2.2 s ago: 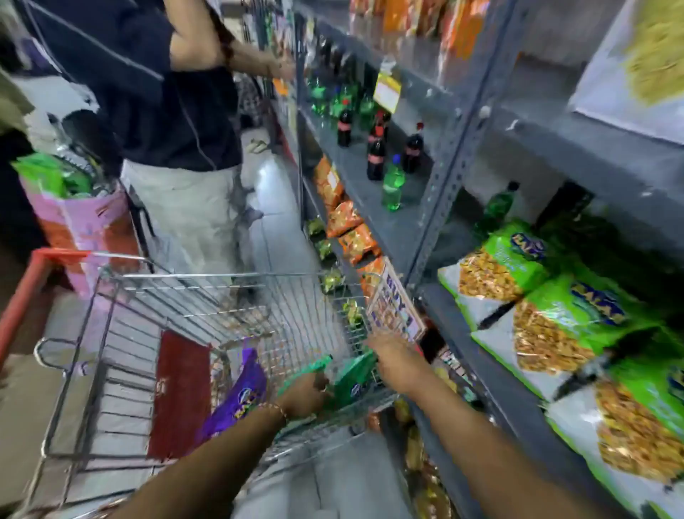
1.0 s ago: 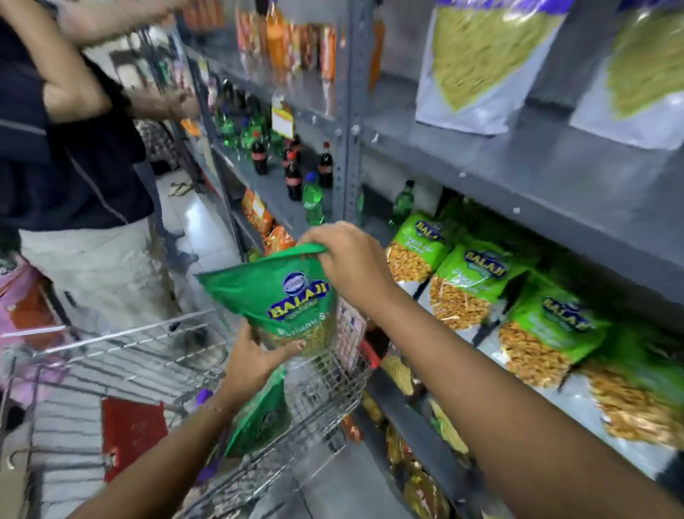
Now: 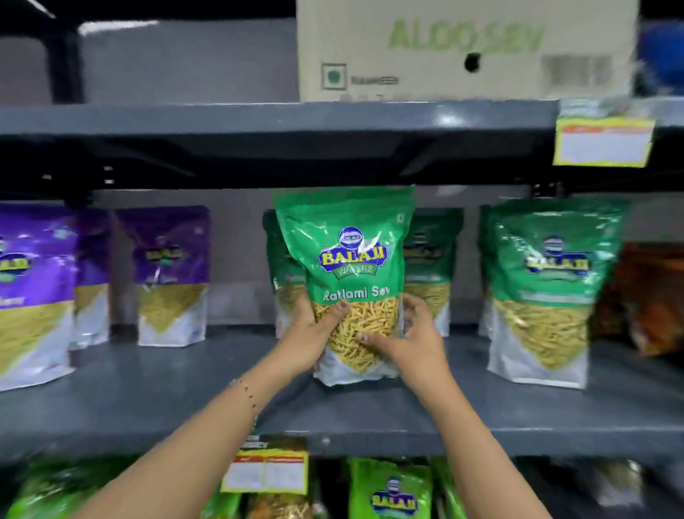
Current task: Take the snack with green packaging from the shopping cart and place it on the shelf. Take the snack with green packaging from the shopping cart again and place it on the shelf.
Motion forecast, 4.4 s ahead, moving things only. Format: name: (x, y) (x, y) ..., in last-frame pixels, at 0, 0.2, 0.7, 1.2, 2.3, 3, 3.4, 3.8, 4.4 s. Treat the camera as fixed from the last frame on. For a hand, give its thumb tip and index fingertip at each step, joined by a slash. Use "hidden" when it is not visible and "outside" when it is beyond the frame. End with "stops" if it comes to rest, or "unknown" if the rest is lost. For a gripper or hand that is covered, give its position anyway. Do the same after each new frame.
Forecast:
green Balaji Ratlami Sev pouch: (351, 284) (380, 289) (394, 284) hidden hidden hidden (393, 288) stops
green Balaji Ratlami Sev pouch: hidden hidden hidden hidden outside outside (118, 300) (270, 290) (284, 289)
left hand: (351, 302)/(328, 286) (376, 306)/(357, 295) (359, 287)/(342, 290) outside unknown
right hand: (354, 343)/(394, 302) (383, 342)/(420, 308) (390, 330)/(429, 292) (25, 478)/(58, 403) outside outside (128, 390)/(174, 323) (272, 343)/(300, 315) (147, 366)/(165, 319)

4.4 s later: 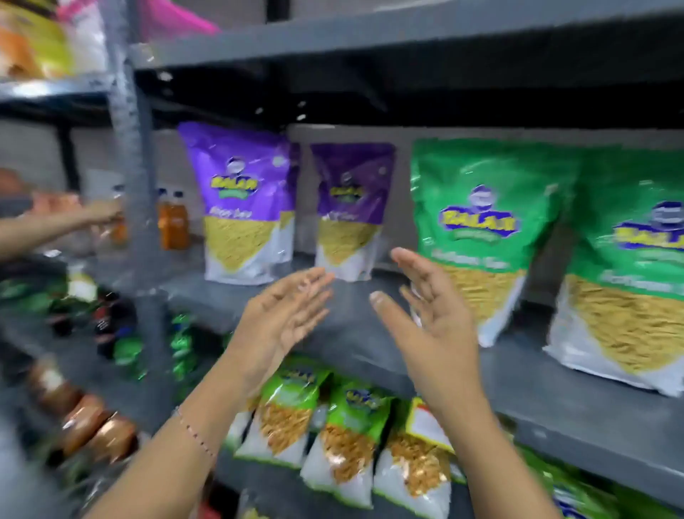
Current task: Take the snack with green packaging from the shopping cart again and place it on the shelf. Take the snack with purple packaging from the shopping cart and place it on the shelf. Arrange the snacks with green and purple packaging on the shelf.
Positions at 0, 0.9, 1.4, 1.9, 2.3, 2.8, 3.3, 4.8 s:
green Balaji Ratlami Sev pouch: (633, 273) (633, 273) (633, 273) (633, 273) (633, 273) (633, 273) (633, 273) (682, 282)
purple Balaji Aloo Sev pouch: hidden outside outside (191, 221) (309, 212) (322, 220) stops
left hand: (317, 293)/(325, 278) outside outside (120, 139)/(75, 68) (302, 266)/(283, 228) (325, 260)/(306, 234) (434, 247)/(453, 238) (631, 309)/(636, 328)
right hand: (375, 299)/(392, 256) outside outside (172, 364)/(208, 295) (300, 302)/(321, 262) (321, 278)/(337, 255) (525, 284)/(557, 248) outside

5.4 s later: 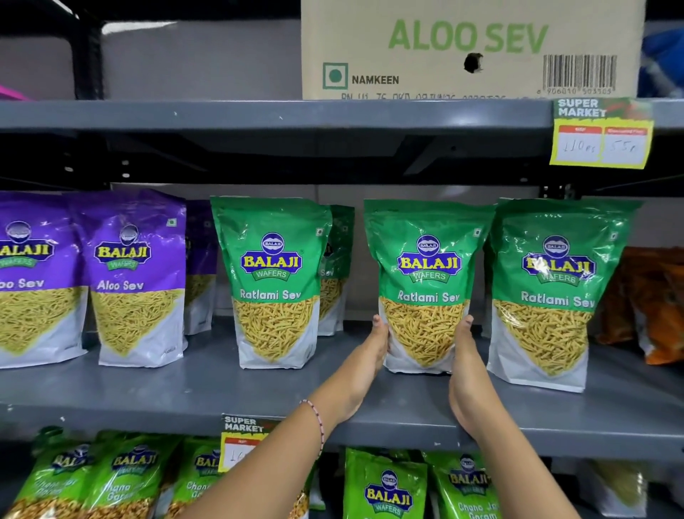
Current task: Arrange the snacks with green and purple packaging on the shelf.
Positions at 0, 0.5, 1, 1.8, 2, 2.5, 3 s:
green Balaji Ratlami Sev pouch: (273, 282) (273, 282) (303, 288) (292, 283) stops
purple Balaji Aloo Sev pouch: (135, 278) (135, 278) (135, 278) (135, 278) (136, 280) (150, 276) (147, 276)
left hand: (382, 316)/(393, 327) (219, 298)/(228, 298) (244, 313)/(275, 325) (59, 304)/(89, 298) (88, 310)/(123, 303) (101, 308)/(138, 309) (113, 314)/(122, 311)
right hand: (463, 316)/(446, 306) (326, 321)/(336, 304) (304, 321)/(317, 300) (143, 337)/(159, 317) (124, 331)/(162, 305) (127, 319)/(194, 301) (122, 330)/(167, 312)

